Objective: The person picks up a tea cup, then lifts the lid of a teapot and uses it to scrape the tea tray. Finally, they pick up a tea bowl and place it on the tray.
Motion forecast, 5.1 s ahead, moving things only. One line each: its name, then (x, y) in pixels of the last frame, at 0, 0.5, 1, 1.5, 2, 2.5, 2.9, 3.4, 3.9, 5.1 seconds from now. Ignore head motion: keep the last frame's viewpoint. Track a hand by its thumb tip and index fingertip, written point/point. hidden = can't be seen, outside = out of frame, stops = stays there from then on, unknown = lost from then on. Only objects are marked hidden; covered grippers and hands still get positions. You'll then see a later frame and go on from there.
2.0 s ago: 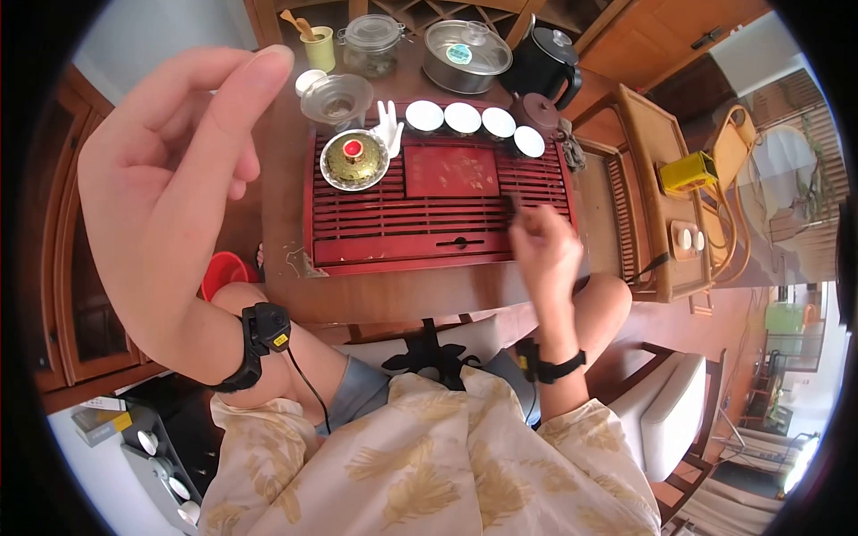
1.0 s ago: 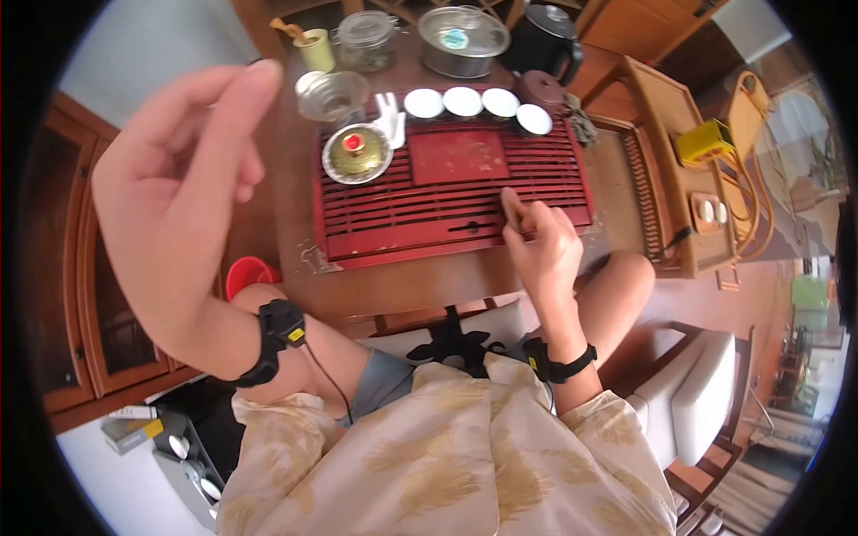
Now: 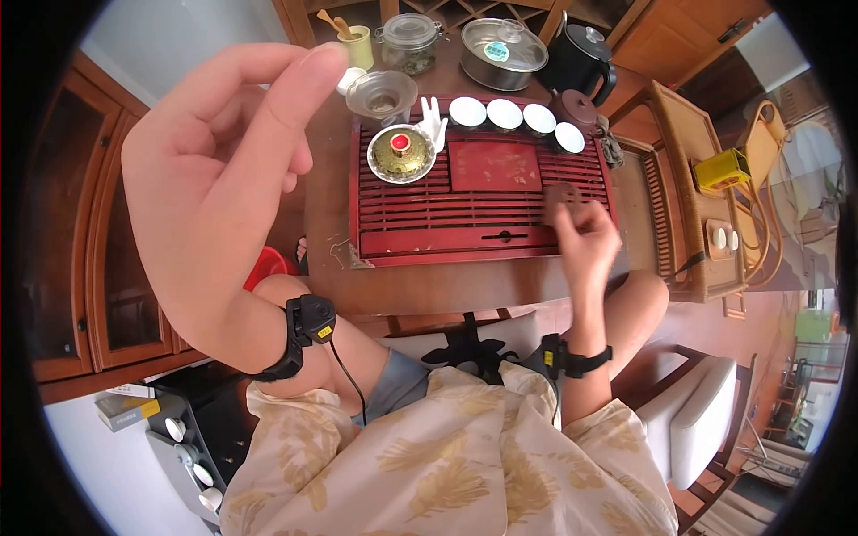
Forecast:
brown teapot-shaped scraper: (560, 204) (409, 219) (520, 188) (475, 189) (511, 191) (543, 160) (540, 150) (503, 150) (541, 209) (613, 217)
left hand: (320, 71)/(323, 66) (324, 67)/(328, 68) (318, 65)/(320, 66) (314, 63)/(318, 67) (307, 64)/(314, 67) (408, 90)/(398, 89) (423, 90)/(414, 87) (411, 96)/(410, 93) (411, 93)/(409, 91) (615, 223)/(603, 220)
right hand: (562, 205)/(573, 229) (413, 226)/(424, 201) (522, 188)/(531, 183) (477, 189)/(488, 184) (508, 189)/(521, 188) (555, 168)/(557, 158) (552, 158)/(546, 143) (521, 159)/(520, 154) (561, 210)/(553, 198) (622, 143)/(618, 145)

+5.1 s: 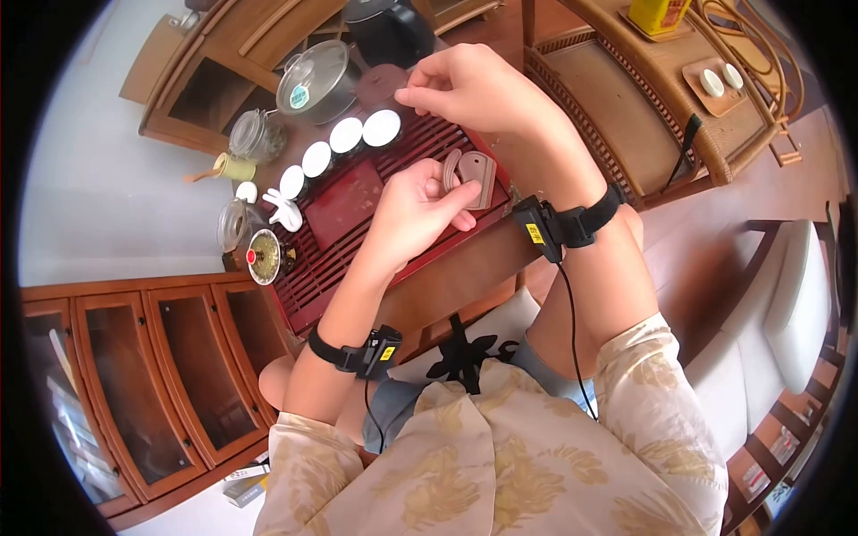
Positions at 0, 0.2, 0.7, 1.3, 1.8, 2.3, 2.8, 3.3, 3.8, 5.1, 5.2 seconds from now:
brown teapot-shaped scraper: (471, 178) (469, 185) (472, 185) (466, 193) (418, 227) (375, 256) (347, 277) (304, 307) (277, 325) (473, 177) (474, 177)
left hand: (475, 186)/(459, 191) (481, 185)/(461, 191) (485, 173)/(482, 181) (476, 182)/(475, 190) (425, 217)/(426, 231) (380, 245)/(382, 257) (352, 266)/(355, 275) (304, 298)/(309, 304) (278, 317)/(280, 327) (440, 177)/(474, 158) (439, 174)/(474, 156)
right hand: (404, 98)/(420, 95) (423, 92)/(433, 86) (429, 85)/(438, 81) (430, 90)/(439, 85) (432, 90)/(437, 84) (424, 97)/(433, 92) (413, 104)/(433, 97) (414, 104)/(431, 97) (414, 102)/(432, 96) (431, 85)/(443, 81) (431, 85)/(443, 80)

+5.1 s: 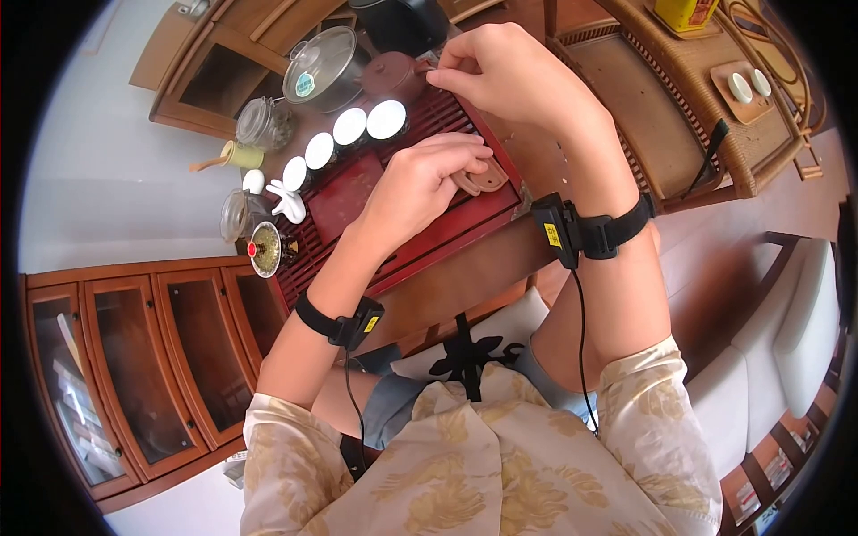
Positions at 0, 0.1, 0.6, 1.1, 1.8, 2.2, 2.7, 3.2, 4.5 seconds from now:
brown teapot-shaped scraper: (481, 176) (482, 176) (424, 205) (422, 158) (418, 185) (331, 250) (337, 245) (357, 216) (372, 258)
left hand: (446, 174)/(483, 155) (445, 171)/(483, 153) (393, 203)/(423, 183) (435, 170)/(426, 173) (426, 187)/(423, 209) (339, 251)/(340, 267) (337, 249)/(333, 241) (353, 226)/(349, 216) (372, 255)/(368, 260)

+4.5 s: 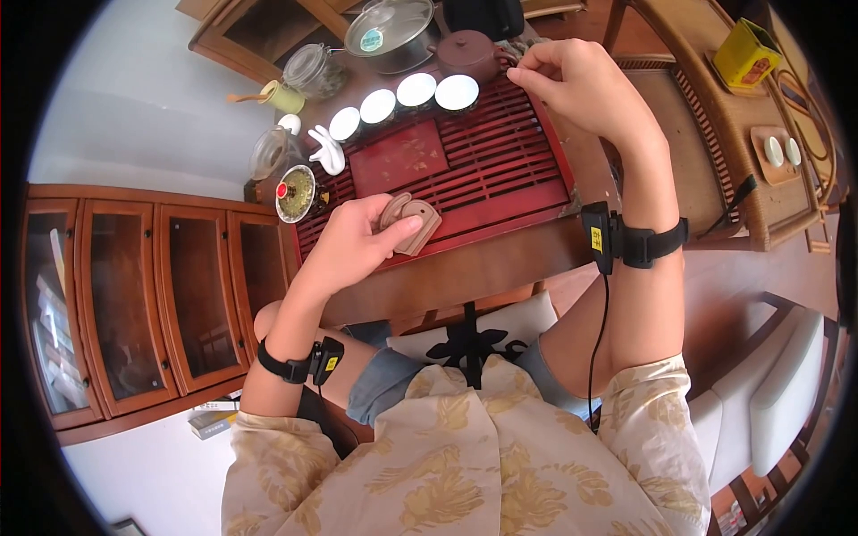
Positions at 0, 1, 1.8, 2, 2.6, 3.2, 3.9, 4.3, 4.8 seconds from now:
brown teapot-shaped scraper: (413, 224) (441, 203) (386, 200) (389, 175) (484, 217) (440, 200) (527, 167) (540, 220) (493, 184)
left hand: (416, 221)/(406, 225) (427, 226)/(432, 203) (390, 193)/(386, 190) (392, 183)/(390, 170) (470, 235)/(483, 212) (447, 185)/(429, 186) (516, 180)/(522, 158) (519, 232)/(523, 211) (492, 169)/(477, 169)

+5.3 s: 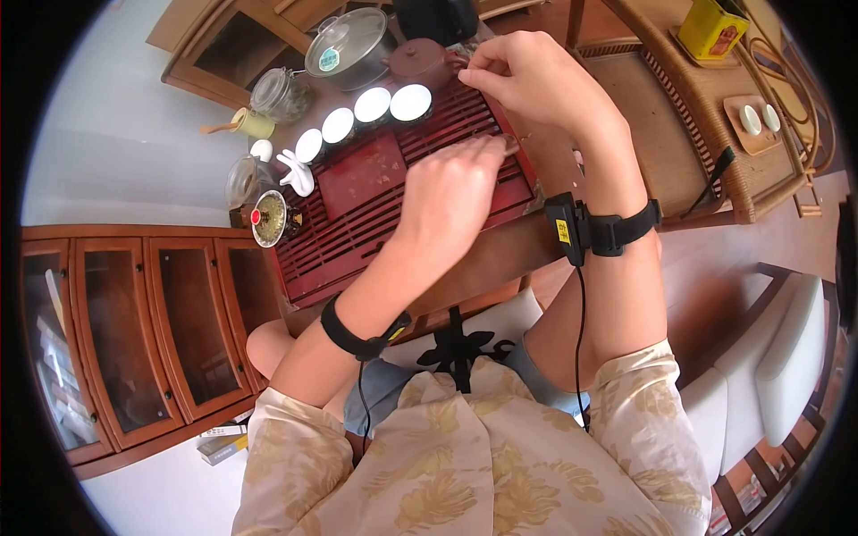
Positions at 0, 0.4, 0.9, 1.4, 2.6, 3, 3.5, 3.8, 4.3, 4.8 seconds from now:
brown teapot-shaped scraper: (507, 145) (529, 221) (420, 179) (437, 231) (324, 264) (297, 256) (311, 291) (331, 234) (339, 259) (391, 260)
left hand: (486, 166)/(493, 141) (511, 235)/(514, 217) (415, 166)/(406, 175) (430, 249)/(422, 240) (317, 260)/(304, 284) (298, 269)/(289, 277) (304, 310)/(297, 306) (317, 256)/(322, 230) (320, 283)/(327, 256) (366, 283)/(378, 257)

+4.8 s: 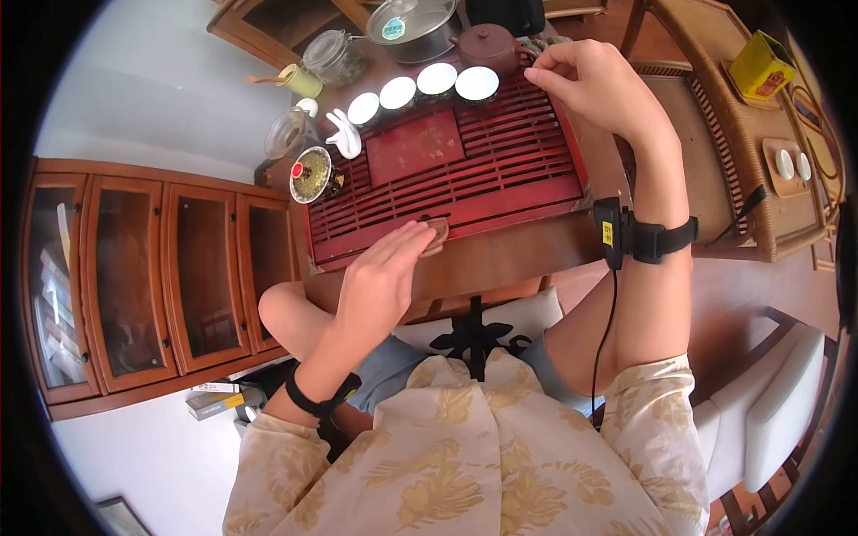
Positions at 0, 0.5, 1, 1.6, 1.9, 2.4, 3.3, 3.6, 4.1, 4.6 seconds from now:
brown teapot-shaped scraper: (434, 234) (482, 179) (450, 193) (539, 95) (532, 138) (524, 148) stops
dark teacup with white interior: (476, 84) (476, 84) (476, 84) (476, 84) (476, 84) (478, 85) (372, 147) stops
dark teacup with white interior: (397, 92) (397, 92) (397, 92) (397, 92) (397, 92) (397, 92) (397, 92) (403, 92) (413, 146) (424, 154)
left hand: (406, 253)/(423, 229) (457, 199)/(477, 171) (446, 199)/(436, 160) (268, 115)/(253, 86) (186, 131)/(176, 104) (157, 177)/(146, 154) unknown
right hand: (530, 70)/(538, 65) (535, 67)/(545, 63) (480, 120)/(481, 108) (549, 95)/(549, 83) (550, 129)/(545, 107) (463, 107)/(473, 70) (358, 139)/(361, 102) (398, 117)/(379, 77) (389, 174)/(378, 122) (423, 99)/(419, 62)

